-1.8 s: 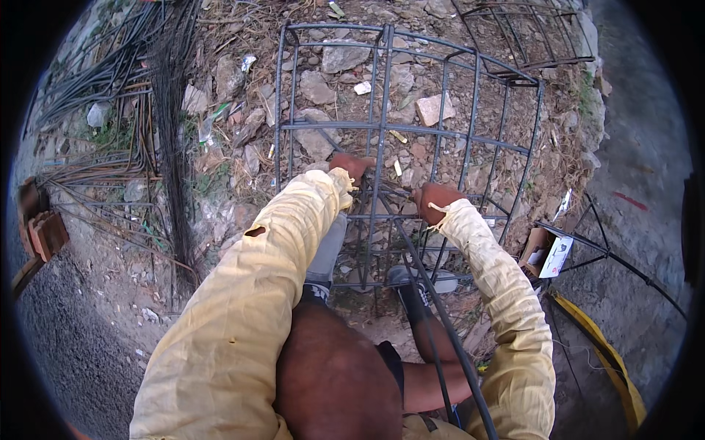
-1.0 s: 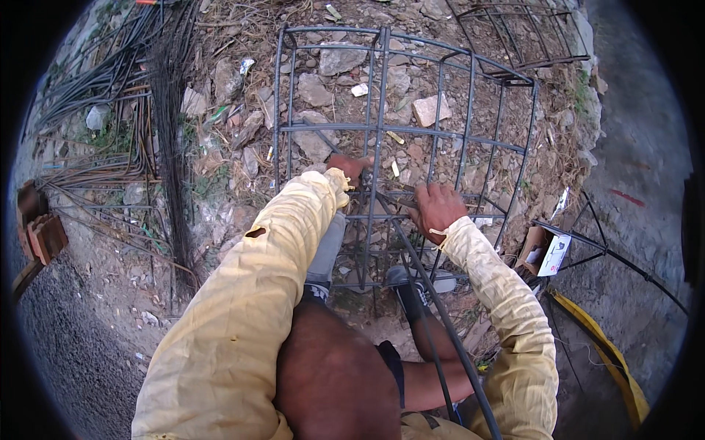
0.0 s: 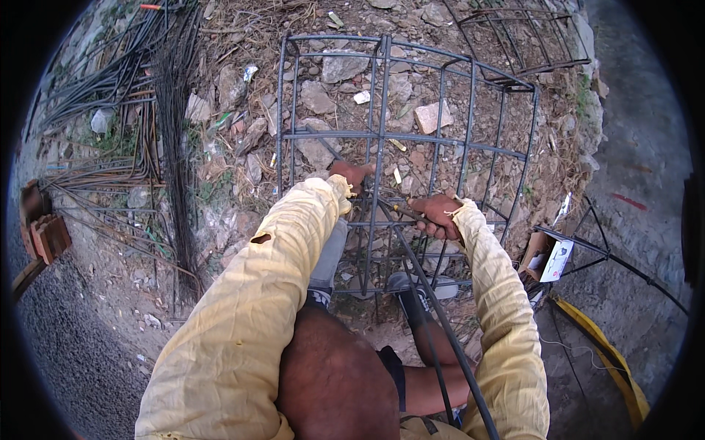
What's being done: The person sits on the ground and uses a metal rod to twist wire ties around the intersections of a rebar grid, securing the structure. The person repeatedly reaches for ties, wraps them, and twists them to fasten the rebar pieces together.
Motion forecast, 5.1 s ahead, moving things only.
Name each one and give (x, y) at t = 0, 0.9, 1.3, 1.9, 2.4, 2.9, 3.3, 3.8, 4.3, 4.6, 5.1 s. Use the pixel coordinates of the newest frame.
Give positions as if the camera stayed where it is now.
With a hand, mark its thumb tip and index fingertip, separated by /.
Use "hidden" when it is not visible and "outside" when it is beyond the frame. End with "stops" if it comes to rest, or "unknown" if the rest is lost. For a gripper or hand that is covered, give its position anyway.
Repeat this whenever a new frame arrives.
left hand: (368, 179)/(360, 164) (372, 168)/(353, 183) (374, 166)/(355, 185) (373, 166)/(355, 181) (372, 164)/(355, 184) (367, 182)/(357, 176) (373, 169)/(355, 186) (359, 192)/(372, 170) (323, 164)/(325, 162) (286, 223)/(291, 216) (266, 232)/(271, 225)
right hand: (410, 204)/(416, 218) (415, 193)/(420, 219) (405, 202)/(426, 193) (407, 215)/(424, 195) (412, 196)/(422, 223) (403, 217)/(421, 210) (407, 190)/(415, 208) (415, 221)/(425, 195) (415, 192)/(420, 208) (412, 215)/(428, 215) (431, 192)/(426, 198)

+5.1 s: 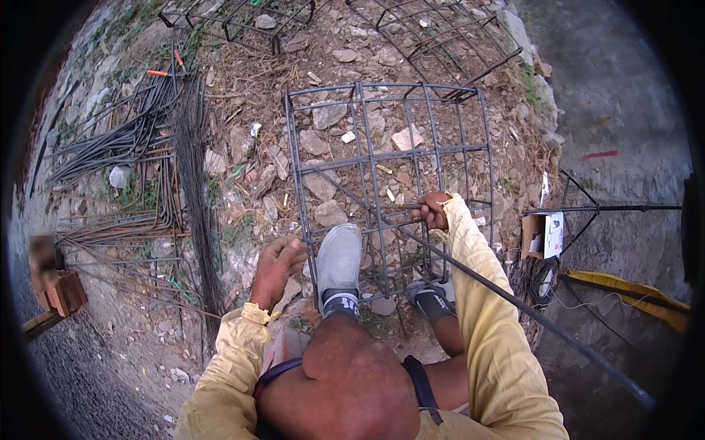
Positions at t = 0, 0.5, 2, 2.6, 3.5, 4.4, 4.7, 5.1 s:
metal tying pliers: (410, 208) (413, 179) (400, 356) (362, 329) (371, 356) (402, 421) outside (442, 390)
thin dark tie wire: hidden hidden hidden hidden (408, 363) (437, 368) (419, 365) (460, 364)
left hand: (296, 243)/(298, 241) (298, 245)/(300, 244) (434, 356)/(395, 300) (386, 319)/(372, 305) (379, 322)/(387, 329) outside/(437, 426) (437, 424)/(437, 406) (451, 388)/(447, 378)
right hand: (421, 197)/(418, 203) (407, 194)/(415, 192) (410, 370)/(400, 352) (356, 364)/(356, 349) (449, 366)/(419, 377) (435, 336)/(424, 353) (445, 325)/(438, 329) (446, 381)/(444, 349)

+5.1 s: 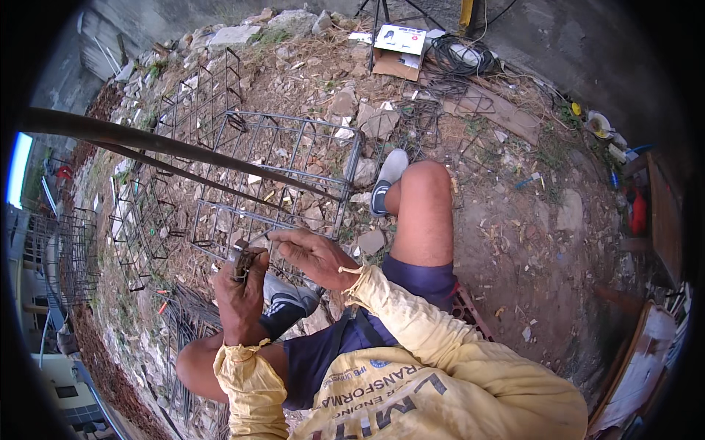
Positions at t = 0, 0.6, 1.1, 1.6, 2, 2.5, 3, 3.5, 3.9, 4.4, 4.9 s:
metal tying pliers: (243, 265) (262, 249) (242, 251) (251, 252) (272, 253) (297, 258) (305, 257) hidden hidden hidden (341, 241)
rusty L-shaped rebar rod: hidden hidden hidden hidden hidden hidden (239, 422) (239, 422) (239, 422) (272, 404) (259, 400)
left hand: (260, 256)/(259, 253) (277, 255)/(269, 252) (220, 246)/(244, 243) (242, 240)/(260, 242) (250, 268)/(238, 256) (217, 324)/(205, 316) (273, 391)/(251, 389) (262, 388)/(244, 386) (313, 366)/(319, 368) (336, 360)/(336, 362) (313, 363)/(319, 367)
right hand: (282, 253)/(277, 238) (320, 216)/(319, 221) (267, 262)/(279, 249) (274, 291)/(267, 257) (284, 278)/(285, 262) (295, 275)/(301, 268) (311, 262)/(312, 261) (312, 259)/(314, 258) (316, 255)/(321, 257) (319, 255)/(322, 260) (342, 262)/(350, 266)

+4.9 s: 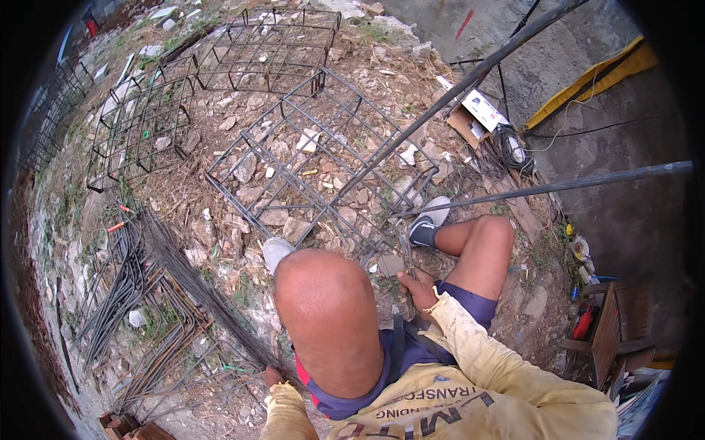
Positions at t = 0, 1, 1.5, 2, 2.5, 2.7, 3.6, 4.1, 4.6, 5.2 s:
metal tying pliers: (405, 255) (434, 257) (431, 253) (432, 251) (434, 257) (433, 257) (416, 272) (447, 248) (530, 207) (597, 206)
rusty L-shaped rebar rod: (209, 387) (119, 65) (149, 57) (205, 100) (269, 157) (296, 168) (285, 170) (336, 155) (423, 186) (446, 206)
right hand: (400, 275)/(401, 280) (423, 279)/(418, 276) (421, 275)/(416, 274) (421, 271)/(414, 271) (424, 272)/(416, 270) (422, 273)/(416, 272) (406, 293)/(406, 289) (433, 277)/(430, 276) (488, 239)/(481, 227) (582, 170)/(582, 140)

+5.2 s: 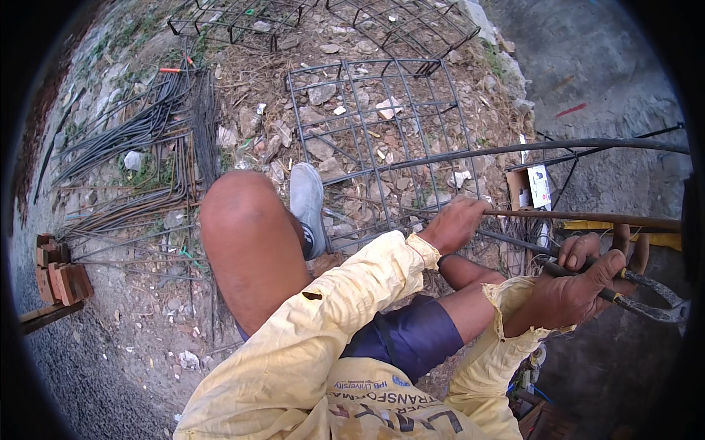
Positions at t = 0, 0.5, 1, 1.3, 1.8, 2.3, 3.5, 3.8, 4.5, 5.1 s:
metal tying pliers: (622, 288) (633, 181) (620, 55) (580, 1) outside (472, 4) (612, 38) (611, 67) (643, 149) (636, 166)
rusty L-shaped rebar rod: (534, 214) (537, 171) (515, 131) (497, 118) (466, 121) outside (513, 107) (526, 129) (540, 166) (527, 173)
rebar grid cage with two upright bars: (380, 148) (380, 148) (380, 148) (380, 148) (380, 148) (380, 148) (357, 122) (388, 143) (382, 135) (386, 137)
thin dark tie wire: (589, 262) (600, 150) (535, 68) (436, 34) (368, 3) (402, 25) (553, 2) (586, 31) (638, 131) hidden
left hand: (478, 216)/(486, 209) (479, 202)/(482, 194) (471, 193)/(475, 186) (477, 196)/(480, 189) (467, 181)/(469, 177) (415, 215)/(407, 194) (312, 217)/(307, 221) (349, 222)/(344, 236) (323, 203)/(318, 214) (366, 191)/(357, 192)
right hand: (630, 251)/(633, 239) (632, 118)/(629, 106) (562, 25)/(574, 17) outside outside outside (560, 39)/(549, 26) (579, 60)/(570, 56) (625, 130)/(620, 136) (632, 140)/(626, 149)

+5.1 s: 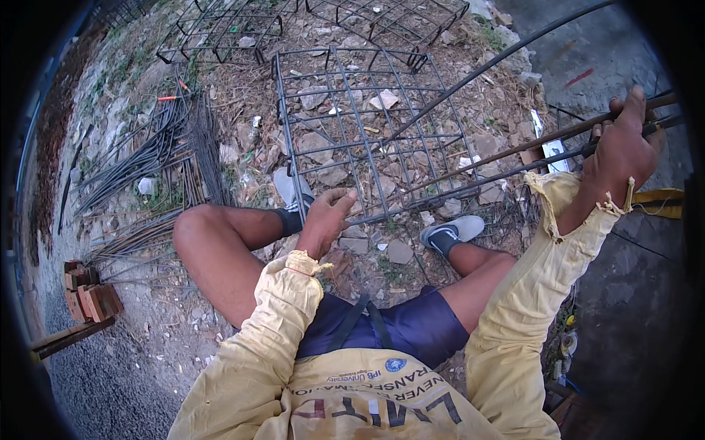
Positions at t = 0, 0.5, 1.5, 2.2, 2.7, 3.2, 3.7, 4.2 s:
metal tying pliers: (644, 123) (607, 158) (611, 168) (622, 160) (627, 164) (617, 159) (608, 138) (610, 139)
rusty L-shaped rebar rod: (512, 151) (489, 168) (481, 182) (478, 177) (485, 177) (514, 186) (508, 168) (497, 175)
rebar grid cage with two upright bars: (372, 132) (367, 135) (367, 135) (368, 131) (369, 131) (382, 144) (367, 132) (365, 133)
thin dark tie wire: hidden hidden (576, 187) (576, 181) (577, 180) (577, 172) (570, 153) (565, 167)
left hand: (350, 193)/(345, 194) (361, 202)/(353, 205) (341, 194)/(331, 196) (311, 168)/(318, 184) (313, 167)/(312, 181) (335, 192)/(326, 186) (323, 189)/(314, 184) (325, 181)/(314, 184)
right hand: (633, 89)/(629, 103) (631, 107)/(636, 115) (630, 128)/(625, 129) (628, 121)/(629, 131) (625, 126)/(625, 132) (623, 115)/(620, 114) (610, 86)/(612, 81) (599, 114)/(602, 110)

